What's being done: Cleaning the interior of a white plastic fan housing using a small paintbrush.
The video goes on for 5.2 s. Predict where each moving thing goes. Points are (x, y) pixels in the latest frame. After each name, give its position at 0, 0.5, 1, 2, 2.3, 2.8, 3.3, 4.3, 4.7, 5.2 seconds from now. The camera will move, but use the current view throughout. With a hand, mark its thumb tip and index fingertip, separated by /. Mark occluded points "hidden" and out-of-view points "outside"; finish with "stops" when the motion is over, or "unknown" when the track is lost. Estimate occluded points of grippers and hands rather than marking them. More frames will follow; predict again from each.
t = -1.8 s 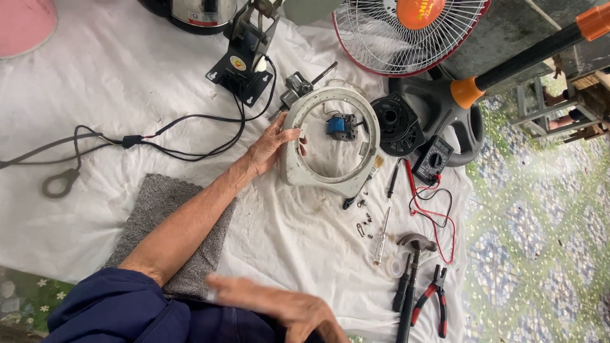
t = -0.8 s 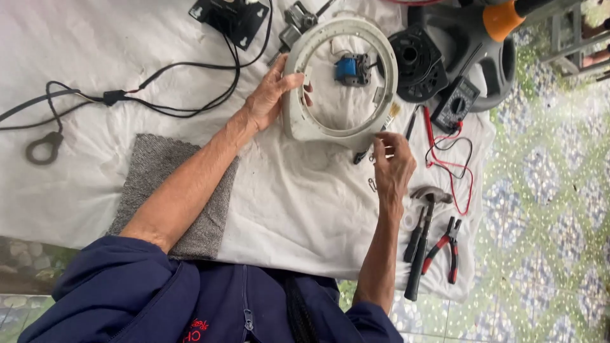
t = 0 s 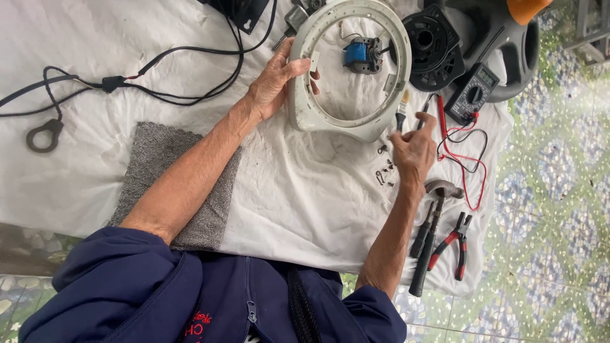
small black-handled paintbrush: (400, 118) (451, 107) (434, 65) (383, 132) (350, 123) (335, 62) (359, 46) (394, 30) (419, 82) (378, 126)
right hand: (399, 137)/(420, 114) (474, 106)/(483, 99) (447, 71)/(453, 69) (394, 124)/(394, 116) (365, 116)/(359, 118) (360, 72)/(356, 70) (384, 50)/(377, 50) (402, 46)/(406, 36) (425, 78)/(427, 81) (386, 114)/(386, 124)

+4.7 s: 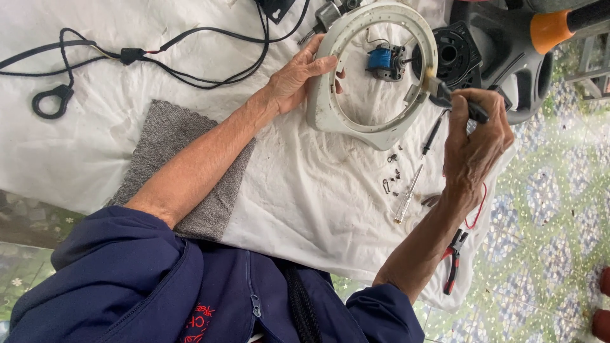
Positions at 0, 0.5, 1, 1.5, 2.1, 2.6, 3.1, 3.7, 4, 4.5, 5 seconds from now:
small black-handled paintbrush: (453, 98) (404, 137) (382, 133) (408, 142) (431, 52) (426, 52) (430, 43) (372, 81) (384, 91) (374, 126) (436, 126)
right hand: (456, 95)/(457, 98) (411, 125)/(409, 135) (381, 139)/(382, 132) (408, 143)/(410, 140) (451, 58)/(445, 49) (450, 46)/(445, 47) (448, 45)/(443, 46) (391, 82)/(383, 86) (407, 82)/(397, 86) (381, 120)/(379, 124) (467, 137)/(458, 134)

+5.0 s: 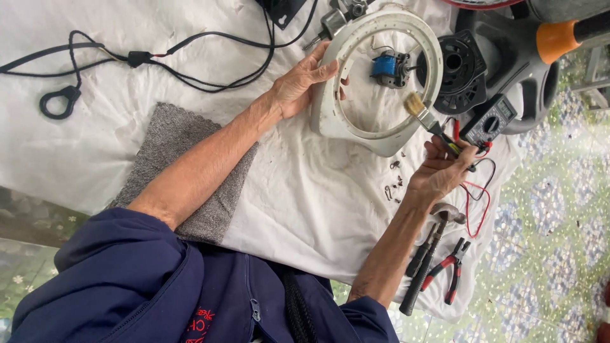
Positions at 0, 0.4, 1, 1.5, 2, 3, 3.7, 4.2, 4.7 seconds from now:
small black-handled paintbrush: (440, 133) (420, 128) (416, 128) (415, 127) (417, 127) (452, 74) (451, 111) (444, 108) (449, 94)
right hand: (471, 145)/(462, 141) (455, 142)/(439, 138) (449, 142)/(430, 136) (449, 142)/(432, 136) (451, 143)/(433, 136) (453, 89)/(459, 81) (456, 102)/(458, 109) (452, 99)/(451, 106) (451, 84)/(449, 97)

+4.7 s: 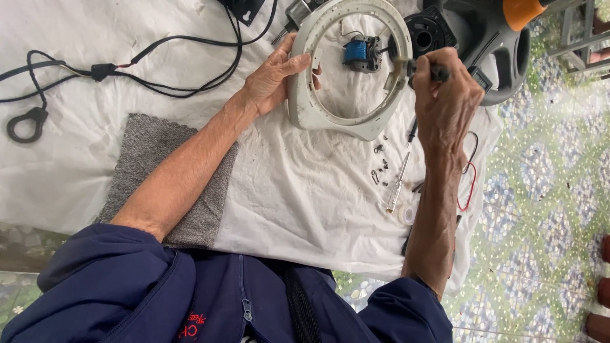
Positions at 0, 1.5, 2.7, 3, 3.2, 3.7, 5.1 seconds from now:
small black-handled paintbrush: (419, 70) (380, 87) (386, 113) stops
left hand: (307, 61)/(312, 38) (302, 55)/(311, 34) (310, 49)/(310, 36) stops
right hand: (421, 59)/(421, 73) (410, 95)/(398, 91) (418, 122)/(405, 116) stops

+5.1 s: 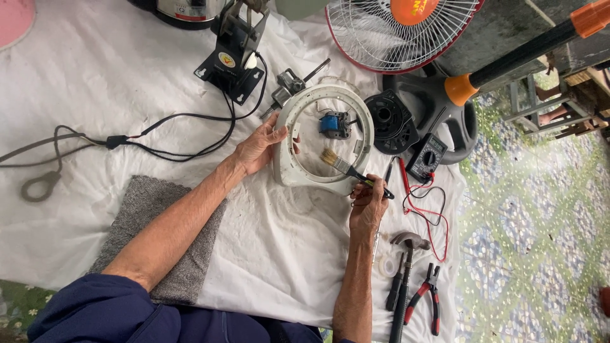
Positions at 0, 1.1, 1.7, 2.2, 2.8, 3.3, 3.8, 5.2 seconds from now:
small black-handled paintbrush: (357, 174) (356, 173) (356, 174) (357, 173) (356, 172) (357, 174) (356, 174) (364, 118)
left hand: (287, 126)/(289, 117) (287, 125)/(288, 115) (287, 126)/(289, 117) (286, 126)/(288, 117) (288, 126)/(288, 114) (287, 126)/(287, 113) (288, 125)/(280, 111) (287, 142)/(293, 122)
right hand: (382, 180)/(372, 176) (381, 181)/(372, 177) (381, 179)/(371, 176) (383, 179)/(373, 175) (381, 177)/(372, 174) (381, 179)/(371, 176) (381, 178)/(371, 175) (368, 123)/(369, 117)

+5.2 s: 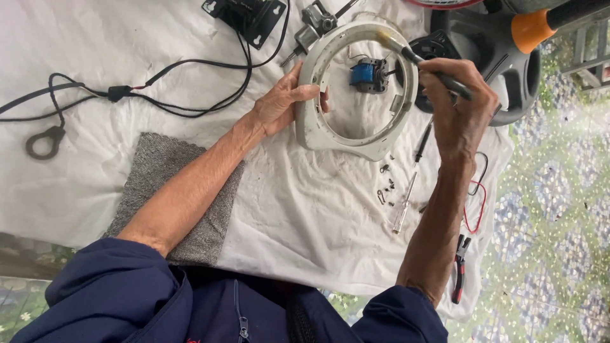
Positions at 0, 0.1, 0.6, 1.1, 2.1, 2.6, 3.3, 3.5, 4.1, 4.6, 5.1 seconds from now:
small black-handled paintbrush: (422, 65) (429, 61) (408, 36) (416, 28) (414, 74) (422, 137) (364, 140) (354, 142) (360, 134) (354, 137) (367, 153)
right hand: (426, 73)/(431, 64) (425, 74)/(427, 62) (421, 24)/(418, 25) (419, 2)/(426, 29) (418, 74)/(422, 71) (425, 129)/(428, 140) (364, 151)/(370, 142) (353, 155)/(357, 144) (350, 131)/(352, 124) (337, 132)/(337, 125) (350, 154)/(348, 146)

